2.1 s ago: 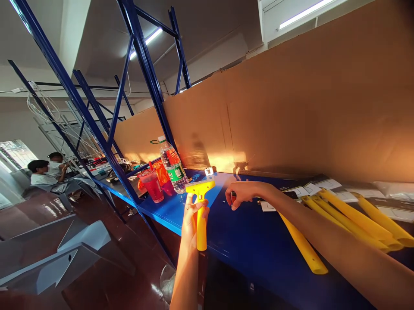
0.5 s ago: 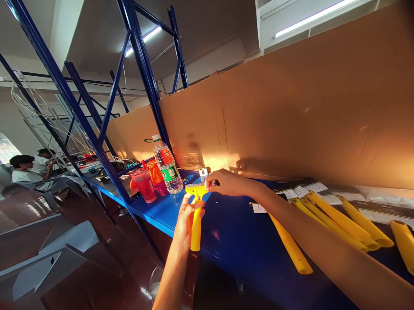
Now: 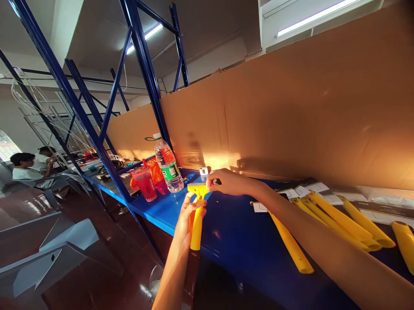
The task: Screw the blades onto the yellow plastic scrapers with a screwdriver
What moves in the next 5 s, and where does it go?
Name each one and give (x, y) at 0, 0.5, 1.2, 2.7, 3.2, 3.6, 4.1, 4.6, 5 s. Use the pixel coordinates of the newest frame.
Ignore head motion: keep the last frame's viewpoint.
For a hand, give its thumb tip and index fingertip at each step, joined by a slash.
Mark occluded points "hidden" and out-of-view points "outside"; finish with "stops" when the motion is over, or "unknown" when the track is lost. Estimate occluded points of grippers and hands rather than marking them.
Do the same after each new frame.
black and yellow screwdriver: (217, 182) (219, 183) (220, 183) (220, 168) (219, 167) (219, 169) stops
right hand: (210, 188)/(211, 191) (215, 189)/(214, 193) (216, 194)/(217, 192) (210, 169)/(215, 156) (210, 168)/(216, 154) (210, 171)/(218, 159) (208, 171)/(215, 158) (207, 172)/(216, 161) (206, 173)/(214, 168)

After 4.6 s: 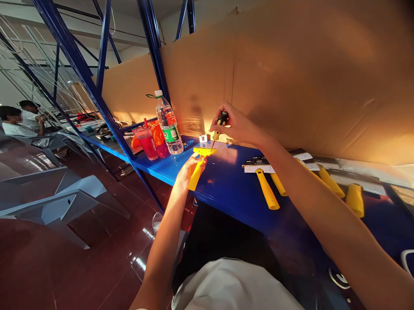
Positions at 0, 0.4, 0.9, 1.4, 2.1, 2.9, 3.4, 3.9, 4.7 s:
black and yellow screwdriver: (219, 127) (217, 129) (215, 132) (213, 133) (213, 131) (213, 135) (209, 135) (214, 131) (216, 135)
left hand: (202, 162)/(202, 151) (201, 161)/(200, 152) (200, 161)/(199, 150) (200, 160)/(199, 149) (201, 160)/(199, 150) (201, 159)/(197, 154) (201, 160)/(198, 154) (199, 158)/(195, 154) (199, 158)/(192, 153)
right hand: (209, 130)/(218, 120) (207, 131)/(215, 127) (213, 136)/(213, 128) (214, 136)/(210, 129) (212, 135)/(211, 126) (215, 138)/(211, 132) (204, 140)/(207, 133) (213, 138)/(212, 132) (216, 140)/(215, 137)

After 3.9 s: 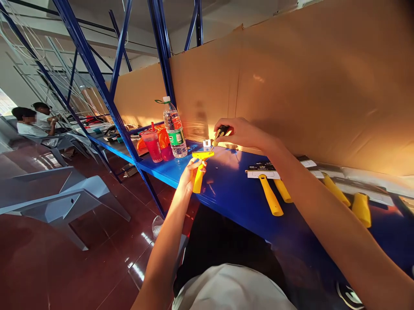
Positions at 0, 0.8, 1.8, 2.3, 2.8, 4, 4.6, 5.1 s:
yellow plastic scraper: (200, 171) (199, 169) (206, 165) (239, 187) stops
black and yellow screwdriver: (219, 135) (220, 139) (222, 135) (240, 143) (263, 147) stops
left hand: (203, 161)/(199, 157) (203, 161)/(196, 156) (211, 158)/(199, 156) (244, 176)/(234, 169) (246, 177)/(236, 170) (245, 176)/(236, 170) stops
right hand: (218, 141)/(217, 136) (221, 144)/(220, 141) (220, 139)/(221, 136) (232, 152)/(229, 135) (258, 146)/(263, 126) (257, 146)/(267, 124) stops

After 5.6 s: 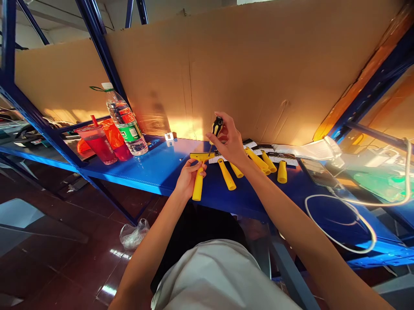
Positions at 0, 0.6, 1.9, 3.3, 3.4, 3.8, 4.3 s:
right hand: (208, 135)/(213, 114) (207, 134)/(214, 113) (206, 137)/(212, 114) (214, 133)/(225, 105) (213, 133)/(226, 105) (210, 133)/(221, 106) (213, 130)/(222, 106)

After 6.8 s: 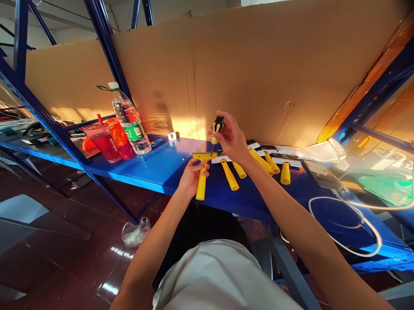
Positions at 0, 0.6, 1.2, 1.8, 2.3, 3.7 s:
right hand: (215, 134)/(216, 112) (216, 133)/(217, 113) (215, 134)/(221, 119) (216, 133)/(221, 118) (226, 126)/(220, 117) (218, 129)/(221, 118)

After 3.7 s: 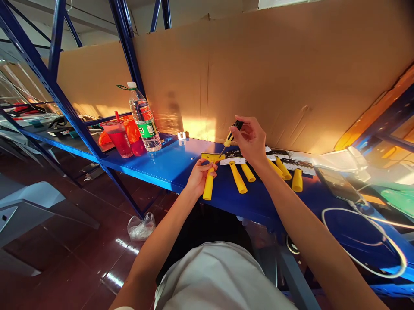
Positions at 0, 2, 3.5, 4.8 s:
black and yellow screwdriver: (232, 134) (228, 135) (199, 116) (194, 140)
right hand: (230, 130)/(233, 119) (226, 136)/(229, 114) (193, 121)/(195, 103) (193, 141)/(193, 136)

